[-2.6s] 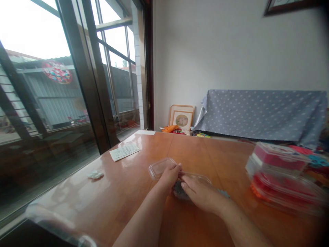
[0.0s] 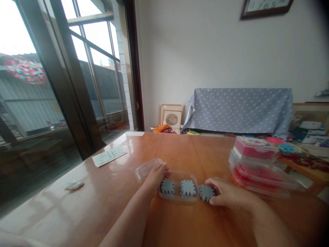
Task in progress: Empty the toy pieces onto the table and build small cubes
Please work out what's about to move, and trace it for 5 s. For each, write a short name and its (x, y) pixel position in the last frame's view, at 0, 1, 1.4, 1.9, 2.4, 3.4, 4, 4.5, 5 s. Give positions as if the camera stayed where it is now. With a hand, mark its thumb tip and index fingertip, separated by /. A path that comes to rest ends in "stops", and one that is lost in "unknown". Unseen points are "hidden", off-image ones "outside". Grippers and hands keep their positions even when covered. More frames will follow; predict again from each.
grey toothed toy piece: (206, 192) (168, 183) (167, 186) (167, 186) (167, 186) hidden hidden hidden hidden
grey toothed toy piece: hidden hidden hidden (204, 193) (206, 192) (166, 185) stops
grey toothed toy piece: hidden hidden hidden hidden hidden hidden (205, 194) (207, 192) (189, 181)
right hand: (214, 202)/(207, 191) (168, 193)/(169, 181) (170, 192)/(170, 179) (208, 195)/(203, 179) (211, 200)/(205, 190) (165, 193)/(166, 182) (206, 193)/(203, 180) (209, 199)/(205, 190) (188, 190)/(187, 177)

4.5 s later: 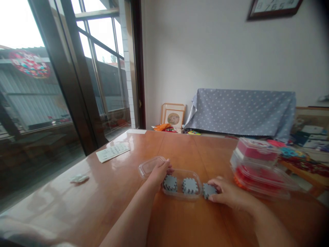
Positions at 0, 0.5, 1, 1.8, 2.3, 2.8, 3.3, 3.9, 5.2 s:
grey toothed toy piece: (209, 190) (191, 179) (190, 185) stops
grey toothed toy piece: hidden (208, 196) (208, 196) (211, 183) (175, 179) (171, 179) stops
left hand: (170, 159)/(171, 167) (169, 159)/(171, 167) (169, 159)/(171, 166) (168, 158)/(170, 165) (165, 156)/(167, 165) (163, 156)/(165, 165) (165, 159)/(166, 168) (149, 157)/(145, 158) (150, 172)/(143, 161)
right hand: (212, 197)/(207, 188) (192, 187)/(190, 175) (200, 186)/(198, 174) (211, 189)/(211, 184) (175, 185)/(175, 179) (180, 179)/(180, 172) (199, 181)/(204, 191) (205, 172)/(213, 184) (205, 175)/(206, 182)

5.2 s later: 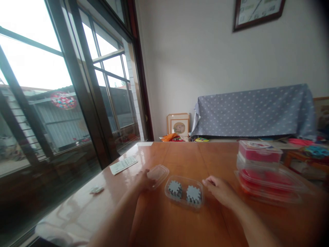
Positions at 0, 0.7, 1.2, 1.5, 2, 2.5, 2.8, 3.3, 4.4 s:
clear plastic container: (184, 192) (184, 192) (186, 194) (186, 193) (185, 194) (184, 193) (185, 193) (184, 192) (212, 177)
clear plastic lid: (156, 177) (170, 162) (187, 187) (186, 188) (186, 189) (185, 189) (186, 190) (185, 187) (211, 172)
grey toothed toy piece: (194, 193) (194, 193) (194, 193) (194, 193) (195, 193) (194, 193) (195, 193) (195, 190) (220, 176)
grey toothed toy piece: (175, 187) (175, 187) (175, 187) (175, 187) (175, 187) (175, 188) (176, 188) (175, 187) (199, 172)
left hand: (155, 181)/(149, 171) (163, 169)/(163, 167) (176, 199)/(180, 194) (167, 181)/(168, 181) (170, 177)/(167, 185) (169, 180)/(167, 186) (170, 180)/(167, 185) (169, 179)/(166, 186) (194, 173)/(190, 174)
right hand: (204, 181)/(207, 188) (210, 171)/(208, 178) (204, 178)/(207, 189) (203, 181)/(205, 188) (200, 182)/(200, 185) (200, 183)/(200, 188) (200, 183)/(200, 188) (199, 182)/(201, 188) (238, 182)/(235, 180)

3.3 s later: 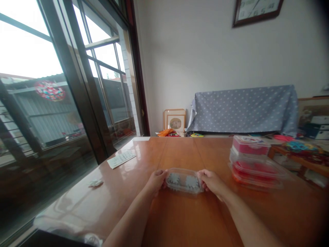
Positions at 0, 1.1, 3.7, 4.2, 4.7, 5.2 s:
clear plastic container: (184, 183) (210, 168) (256, 163) stops
clear plastic lid: (184, 178) (210, 164) (258, 156) stops
grey toothed toy piece: (192, 181) (219, 167) hidden hidden hidden hidden
grey toothed toy piece: (174, 178) (201, 164) hidden hidden hidden hidden
left hand: (170, 171)/(166, 178) (194, 165)/(190, 166) (230, 158)/(247, 162) (221, 166)/(222, 173) (215, 184)/(207, 190) (217, 194)/(211, 199)
right hand: (197, 174)/(199, 179) (232, 171)/(230, 170) (290, 172)/(267, 170) unknown

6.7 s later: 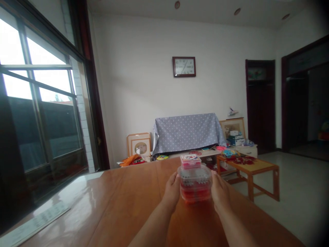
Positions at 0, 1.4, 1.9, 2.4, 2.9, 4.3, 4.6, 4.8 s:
clear plastic container: (195, 180) (193, 176) (153, 195) (148, 214) (147, 214) (147, 214) (148, 217) (148, 217)
clear plastic lid: (195, 173) (193, 170) (153, 189) (147, 207) (147, 207) (147, 207) (147, 207) (145, 204)
grey toothed toy piece: hidden hidden (161, 191) (150, 207) stops
grey toothed toy piece: hidden hidden (144, 196) (139, 214) (137, 214) (138, 214) (138, 216) (140, 218)
left hand: (181, 175)/(184, 172) (181, 174)/(184, 174) (135, 199)/(136, 204) (136, 211)/(134, 208) (140, 232)/(134, 200) (139, 227)/(136, 202) (138, 221)/(137, 203) (136, 214)/(137, 205)
right hand: (215, 174)/(211, 171) (213, 175)/(209, 171) (169, 188)/(170, 184) (162, 205)/(163, 199) (159, 221)/(158, 203) (160, 210)/(159, 197) (161, 210)/(165, 192) (161, 211)/(164, 192)

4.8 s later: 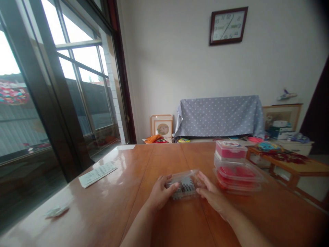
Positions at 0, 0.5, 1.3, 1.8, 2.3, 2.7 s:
clear plastic container: (183, 189) (183, 188) (181, 178) (184, 170) (186, 169) (186, 172)
clear plastic lid: (181, 178) (173, 165) (159, 158) (156, 159) stops
grey toothed toy piece: (176, 188) (175, 186) (174, 178) hidden hidden hidden
left hand: (176, 185)/(173, 177) (166, 173)/(168, 175) (151, 167)/(161, 169) (148, 168)/(158, 170) stops
right hand: (199, 188)/(199, 172) (199, 179)/(199, 183) (195, 181)/(198, 184) (191, 186)/(195, 190) (195, 187)/(198, 190) (196, 185)/(201, 189)

